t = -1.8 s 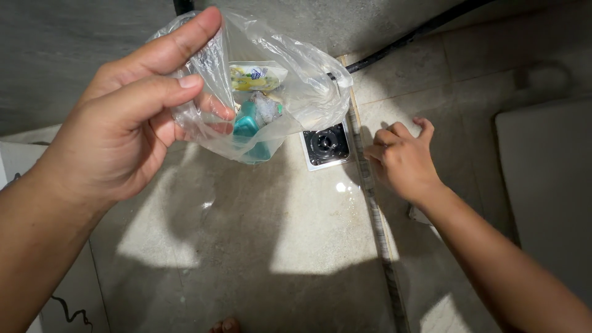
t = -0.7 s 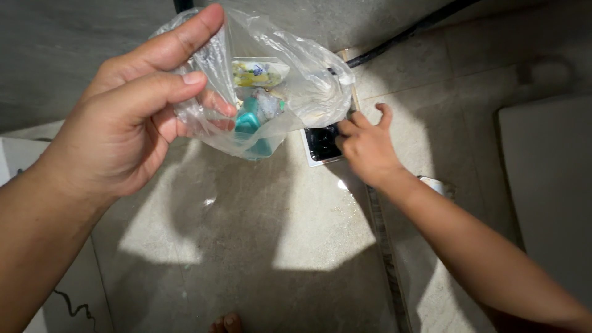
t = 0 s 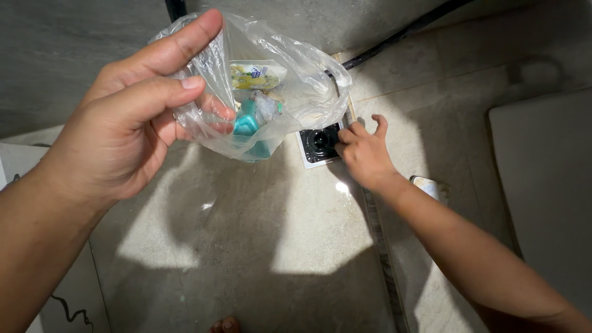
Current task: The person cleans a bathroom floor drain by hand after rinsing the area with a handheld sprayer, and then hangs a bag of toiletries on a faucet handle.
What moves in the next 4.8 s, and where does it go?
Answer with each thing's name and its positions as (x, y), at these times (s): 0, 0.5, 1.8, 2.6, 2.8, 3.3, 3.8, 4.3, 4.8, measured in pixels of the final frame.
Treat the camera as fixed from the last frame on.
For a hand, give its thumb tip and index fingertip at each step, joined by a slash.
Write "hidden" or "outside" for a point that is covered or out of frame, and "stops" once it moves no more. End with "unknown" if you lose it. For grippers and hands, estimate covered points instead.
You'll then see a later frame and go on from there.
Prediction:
clear plastic bag of toiletries: (258, 92) (257, 91) (249, 97) (247, 95) (245, 95) (249, 98) (243, 92) (248, 42) outside
left hand: (188, 86)/(214, 27) (182, 88)/(207, 29) (159, 91)/(192, 30) (165, 95)/(193, 33) (171, 89)/(198, 30) (177, 97)/(202, 40) (171, 91)/(200, 32) (169, 39)/outside outside
right hand: (347, 152)/(342, 152) (353, 148)/(343, 148) (355, 142)/(344, 143) (353, 133)/(340, 136) (370, 124)/(357, 125) (344, 136)/(340, 139) (347, 145)/(339, 141) (367, 144)/(358, 139) (478, 158)/(472, 166)

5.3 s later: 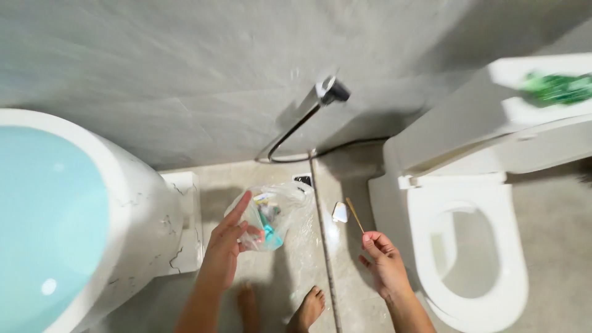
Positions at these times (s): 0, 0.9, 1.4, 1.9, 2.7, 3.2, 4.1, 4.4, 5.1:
clear plastic bag of toiletries: (268, 215) outside outside outside outside outside outside outside outside
left hand: (244, 225)/(248, 199) outside/(311, 252) outside/(489, 289) outside outside outside outside outside unknown
right hand: (367, 238)/(365, 240) outside outside/(561, 322) outside outside outside unknown

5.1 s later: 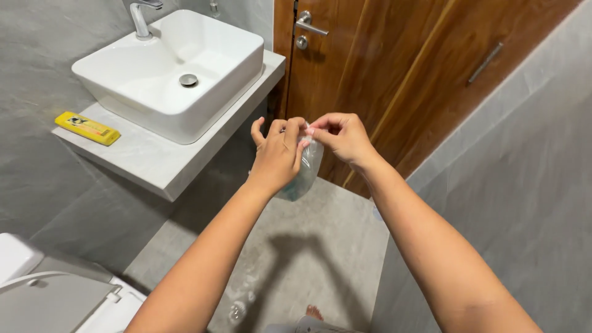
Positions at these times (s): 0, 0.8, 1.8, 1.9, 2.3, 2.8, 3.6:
clear plastic bag of toiletries: (300, 168) (326, 134) (292, 100) (288, 94) (296, 97) (289, 104) (304, 86)
left hand: (305, 141)/(305, 125) (319, 108)/(319, 88) (270, 97)/(270, 97) (271, 85)/(271, 83) (291, 74)/(292, 74) (284, 81)/(284, 82) (291, 67)/(290, 68)
right hand: (310, 131)/(310, 130) (326, 105)/(323, 109) (309, 80)/(309, 81) (302, 74)/(301, 72) (295, 64)/(296, 61) (308, 61)/(309, 53) (308, 65)/(315, 64)

